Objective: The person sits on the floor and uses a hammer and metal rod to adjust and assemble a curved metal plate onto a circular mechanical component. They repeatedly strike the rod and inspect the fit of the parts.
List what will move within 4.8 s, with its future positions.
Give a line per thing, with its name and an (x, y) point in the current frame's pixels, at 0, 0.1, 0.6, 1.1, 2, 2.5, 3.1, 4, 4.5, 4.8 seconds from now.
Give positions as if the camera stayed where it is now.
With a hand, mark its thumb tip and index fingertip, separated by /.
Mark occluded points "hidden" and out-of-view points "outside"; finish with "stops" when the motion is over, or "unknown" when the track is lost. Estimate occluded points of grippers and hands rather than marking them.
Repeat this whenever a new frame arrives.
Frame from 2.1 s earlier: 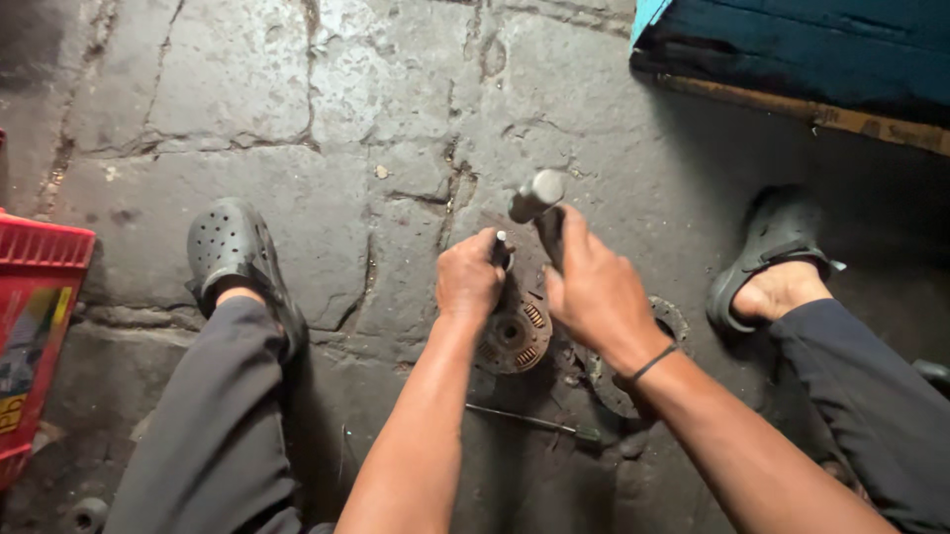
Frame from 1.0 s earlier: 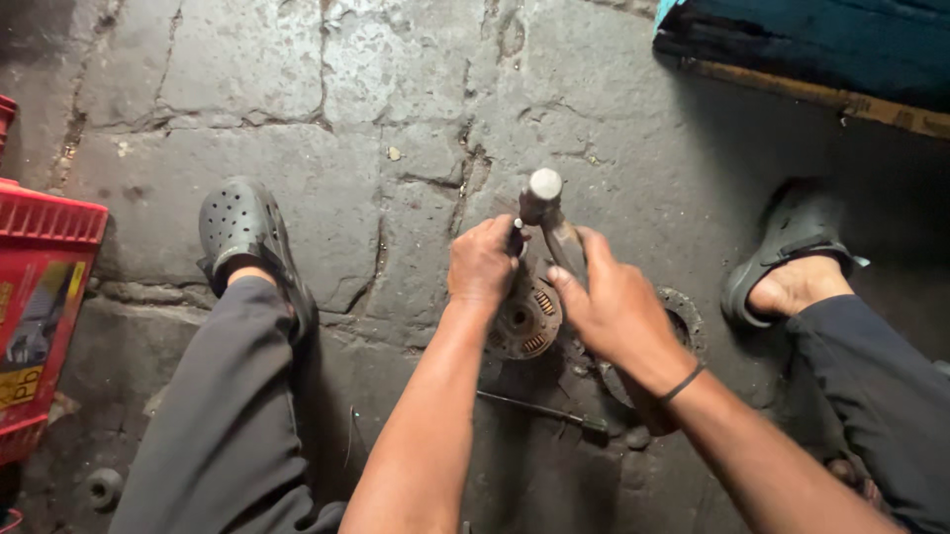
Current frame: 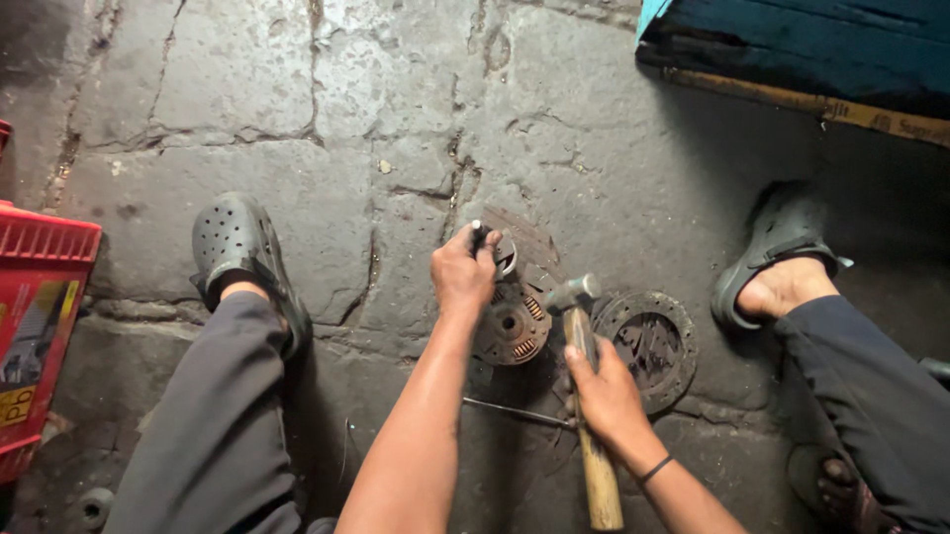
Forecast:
wooden-handled hammer: (588, 389) (588, 395) (589, 328) (613, 300) (647, 418) (635, 425) (633, 424) (641, 356) (645, 382) (619, 366)
short metal punch rod: (475, 237) (474, 239) (500, 247) (508, 244) (485, 249) (520, 261) (440, 200) (521, 228) (470, 247) (496, 281)
curved metal plate: (500, 255) (501, 257) hidden hidden (440, 301) (468, 283) (507, 258) (557, 326) (578, 333) (569, 308)
left hand: (495, 233)/(483, 234) (496, 232)/(484, 235) (496, 258)/(498, 232) (506, 252)/(502, 238) (496, 246)/(487, 241) (497, 272)/(510, 252) (446, 213)/(451, 210) (542, 237)/(541, 242) (497, 260)/(504, 304) (511, 301)/(518, 315)
right hand: (569, 352)/(574, 343) (568, 355)/(573, 347) (563, 299)/(570, 280) (585, 270)/(614, 259) (625, 388)/(618, 397) (614, 396)/(616, 422) (608, 352)/(600, 384) (598, 380)/(658, 297) (625, 307)/(624, 317) (614, 297)/(606, 304)

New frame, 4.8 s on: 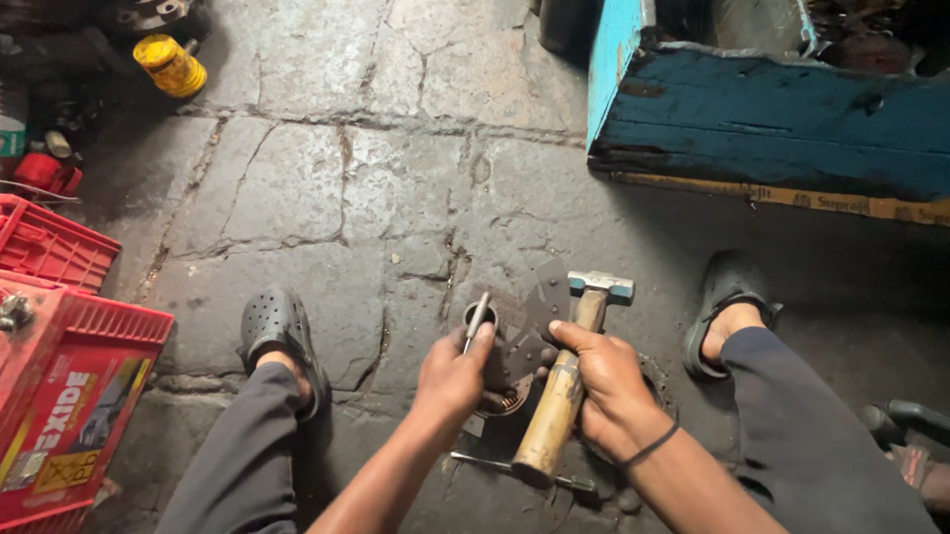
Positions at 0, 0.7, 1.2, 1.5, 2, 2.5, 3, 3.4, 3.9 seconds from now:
wooden-handled hammer: (566, 378) (577, 424) (551, 322) (535, 331) (538, 341) (645, 341) (662, 337) (675, 352) (658, 365)
short metal punch rod: (477, 322) (444, 338) (453, 330) (456, 329) (453, 327) (467, 293) (560, 382) (521, 308) hidden
curved metal plate: (527, 338) (487, 341) (494, 343) (493, 343) (493, 340) (520, 322) (552, 346) (576, 381) (570, 394)
left hand: (485, 332)/(495, 349) (452, 335)/(452, 359) (462, 335)/(451, 355) (465, 336)/(453, 356) (460, 334)/(453, 354) (476, 304)/(467, 332) (539, 372)/(526, 420) (522, 335)/(546, 332) (542, 345)/(556, 350)
right hand: (555, 327)/(553, 335) (552, 387)/(555, 398) (529, 331)/(554, 295) (523, 345)/(541, 316) (527, 351)/(541, 322) (609, 325)/(622, 320) (628, 319)/(628, 299) (639, 310)/(647, 310) (620, 319)/(625, 318)

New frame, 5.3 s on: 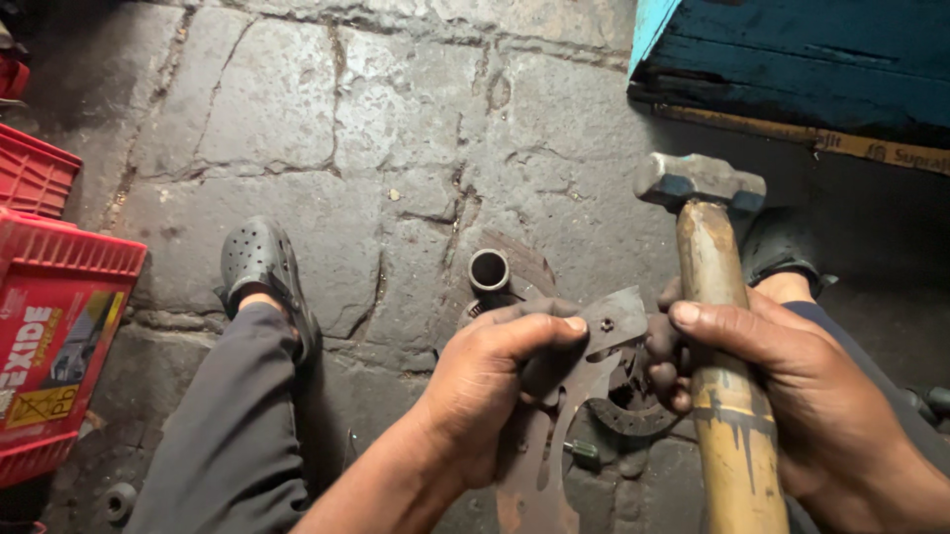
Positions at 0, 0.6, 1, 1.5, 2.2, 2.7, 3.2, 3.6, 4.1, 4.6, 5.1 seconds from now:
wooden-handled hammer: (723, 356) (715, 353) (716, 352) (708, 354) (701, 358) (693, 347) (702, 337) (689, 331) (678, 333) (691, 340) (746, 327)
short metal punch rod: hidden (624, 310) (616, 315) (605, 324) (559, 293) (554, 292) (550, 291) (547, 290) hidden hidden hidden
curved metal plate: (557, 403) (560, 387) (555, 389) (547, 390) (539, 410) (545, 398) (552, 408) (555, 395) (514, 332) (520, 294) (573, 281)
left hand: (568, 324)/(593, 332) (557, 327)/(598, 334) (551, 326)/(595, 340) (547, 318)/(592, 367) (541, 313)/(554, 330) (537, 293)/(556, 309) (550, 304)/(567, 316) (552, 306)/(564, 322) (465, 248)/(487, 256) (457, 239)/(469, 243) (497, 265)/(509, 266)
right hand: (689, 310)/(667, 316) (684, 322)/(656, 326) (682, 322)/(654, 328) (679, 322)/(653, 336) (667, 327)/(654, 334) (648, 348)/(641, 326) (656, 341)/(648, 307) (645, 339)/(643, 303) (627, 339)/(633, 312) (641, 333)/(644, 308) (704, 292)/(709, 265)

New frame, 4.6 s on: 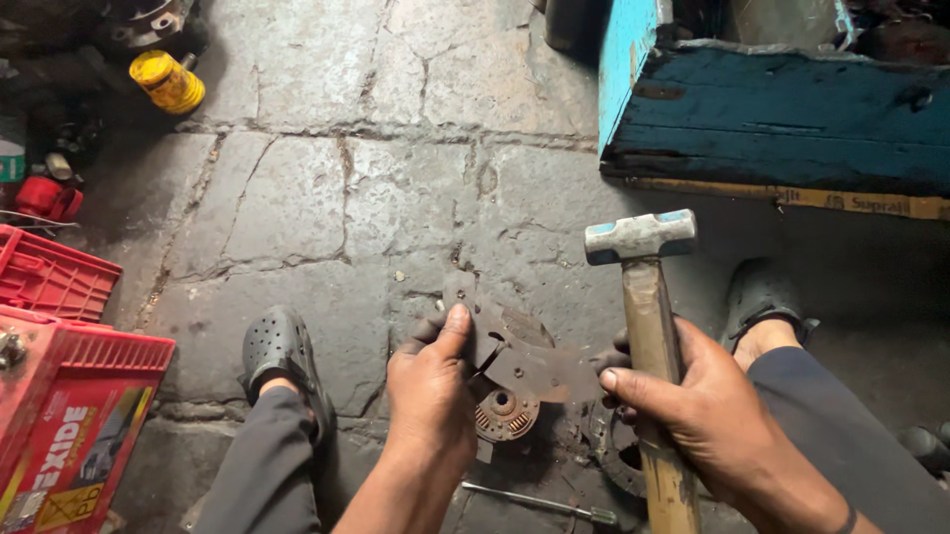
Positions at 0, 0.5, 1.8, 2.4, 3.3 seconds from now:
wooden-handled hammer: (656, 378) (700, 365) (708, 370) (669, 386) (658, 394)
curved metal plate: (512, 349) (554, 334) (555, 362) (549, 383) (541, 419)
left hand: (457, 305)/(468, 309) (490, 325)/(501, 326) (491, 321)/(500, 320) (494, 320)/(507, 319) (507, 337)/(521, 336)
right hand: (613, 374)/(617, 355) (660, 337)/(665, 314) (671, 324)/(663, 309) (640, 362)/(629, 335) (632, 348)/(601, 338)

